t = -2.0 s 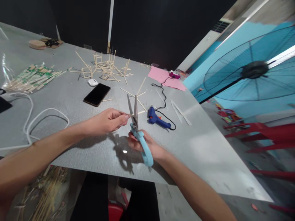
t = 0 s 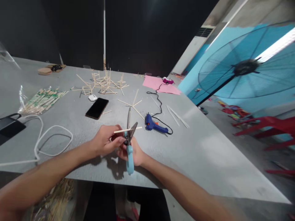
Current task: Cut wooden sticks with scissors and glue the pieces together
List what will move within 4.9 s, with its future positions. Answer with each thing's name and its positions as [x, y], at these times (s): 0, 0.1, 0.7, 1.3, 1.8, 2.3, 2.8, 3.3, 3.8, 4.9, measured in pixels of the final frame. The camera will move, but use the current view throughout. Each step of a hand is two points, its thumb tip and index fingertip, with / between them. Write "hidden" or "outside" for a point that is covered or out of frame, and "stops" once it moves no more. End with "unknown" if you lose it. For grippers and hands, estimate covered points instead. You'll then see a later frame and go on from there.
thin wooden stick: [128, 130] [126, 132] [126, 129] [127, 126] [124, 124] [125, 124] [125, 126] [123, 125] stops
left hand: [123, 138]/[118, 140] [123, 136]/[118, 140] [119, 131]/[117, 138] [121, 126]/[114, 140] [121, 125]/[113, 135] [123, 123]/[113, 136] [123, 127]/[114, 136] [121, 127]/[113, 135] [122, 121]/[114, 136] [120, 126]/[111, 134]
right hand: [116, 154]/[125, 149] [116, 156]/[125, 152] [113, 158]/[123, 154] [111, 154]/[123, 153] [115, 156]/[122, 153] [113, 151]/[123, 151] [117, 150]/[124, 156] [121, 160]/[127, 155] [113, 150]/[125, 151] [122, 157]/[130, 153]

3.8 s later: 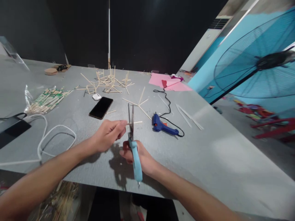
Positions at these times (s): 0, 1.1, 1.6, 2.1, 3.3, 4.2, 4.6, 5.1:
right hand: [117, 153]/[130, 154] [127, 162]/[136, 157] [121, 156]/[130, 158] [126, 158]/[134, 158] [123, 151]/[133, 155] [121, 148]/[132, 152] [121, 149]/[133, 152] [122, 154]/[133, 153]

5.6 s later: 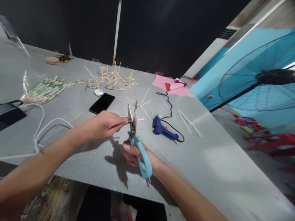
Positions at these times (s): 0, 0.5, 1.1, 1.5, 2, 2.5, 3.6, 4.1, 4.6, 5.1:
light blue scissors: [136, 140] [134, 139] [135, 139] [136, 140] [135, 138] [136, 140] [137, 140] [137, 141] [133, 138] [141, 127]
left hand: [125, 126]/[125, 130] [126, 125]/[125, 130] [126, 124]/[126, 128] [124, 125]/[127, 125] [128, 122]/[127, 128] [122, 124]/[126, 124] [127, 125]/[126, 129] [120, 127]/[127, 123] [122, 125]/[126, 123] [119, 122]/[121, 124]
right hand: [122, 146]/[133, 154] [125, 154]/[134, 152] [124, 145]/[135, 153] [122, 151]/[135, 153] [121, 147]/[133, 149] [124, 145]/[135, 153] [124, 145]/[135, 152] [124, 153]/[134, 154] [119, 148]/[126, 152] [130, 136]/[132, 138]

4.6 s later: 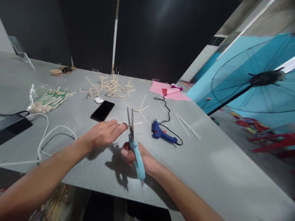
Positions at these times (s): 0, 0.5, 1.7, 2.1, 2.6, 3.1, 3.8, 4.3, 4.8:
light blue scissors: [134, 144] [141, 132] [136, 132] stops
thin wooden stick: [130, 125] [127, 123] [132, 129] [129, 128] [126, 127] [138, 124] [132, 131] stops
left hand: [122, 131]/[126, 128] [120, 128]/[121, 130] [125, 131]/[125, 135] [125, 130]/[128, 130] [123, 129]/[125, 130] [121, 122]/[125, 126] [130, 132]/[131, 134] [131, 134]/[133, 135] [131, 135]/[133, 138]
right hand: [120, 152]/[127, 156] [130, 141]/[132, 143] [142, 127]/[143, 129] [132, 130]/[134, 131] [127, 128]/[130, 132] [143, 124]/[139, 124] [135, 132]/[132, 132] [135, 133]/[132, 132] [137, 136]/[132, 133]

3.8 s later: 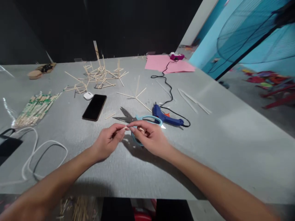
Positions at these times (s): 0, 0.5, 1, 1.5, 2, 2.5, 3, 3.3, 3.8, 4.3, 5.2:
short wooden stick: [110, 116] [110, 116] [110, 116] [110, 116] [110, 116] [110, 116] [110, 116] [110, 115] [111, 114] [128, 132] [126, 132]
left hand: [124, 131]/[127, 131] [126, 133]/[130, 131] [126, 133]/[130, 135] [126, 133]/[124, 145] [124, 132]/[125, 145] [123, 129]/[125, 145] [126, 132]/[126, 146] [118, 125]/[119, 122] [111, 117]/[112, 118] [130, 137]/[130, 131] [129, 136]/[128, 135]
right hand: [130, 129]/[127, 129] [130, 130]/[127, 130] [133, 133]/[127, 131] [131, 133]/[126, 132] [129, 130]/[131, 132] [130, 130]/[127, 129] [129, 132]/[128, 134] [130, 128]/[132, 131] [132, 124]/[132, 125] [130, 128]/[129, 130] [127, 131]/[126, 132]

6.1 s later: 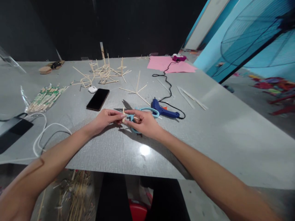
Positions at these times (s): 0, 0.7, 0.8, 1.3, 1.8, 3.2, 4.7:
thin wooden stick: [124, 116] [124, 117] [124, 117] [125, 116] [125, 116] [108, 108] [115, 104]
short wooden stick: [124, 117] [124, 118] [124, 117] [124, 117] [125, 116] [107, 109] [113, 104]
left hand: [126, 117]/[126, 120] [127, 118]/[126, 121] [127, 118]/[127, 120] [127, 118]/[127, 120] [127, 119]/[127, 119] [107, 110]/[111, 109] [114, 103]/[119, 99]
right hand: [124, 122]/[123, 115] [125, 123]/[124, 113] [124, 123]/[125, 114] [126, 121]/[124, 117] [127, 121]/[124, 117] [110, 121]/[112, 119] [110, 109]/[112, 110]

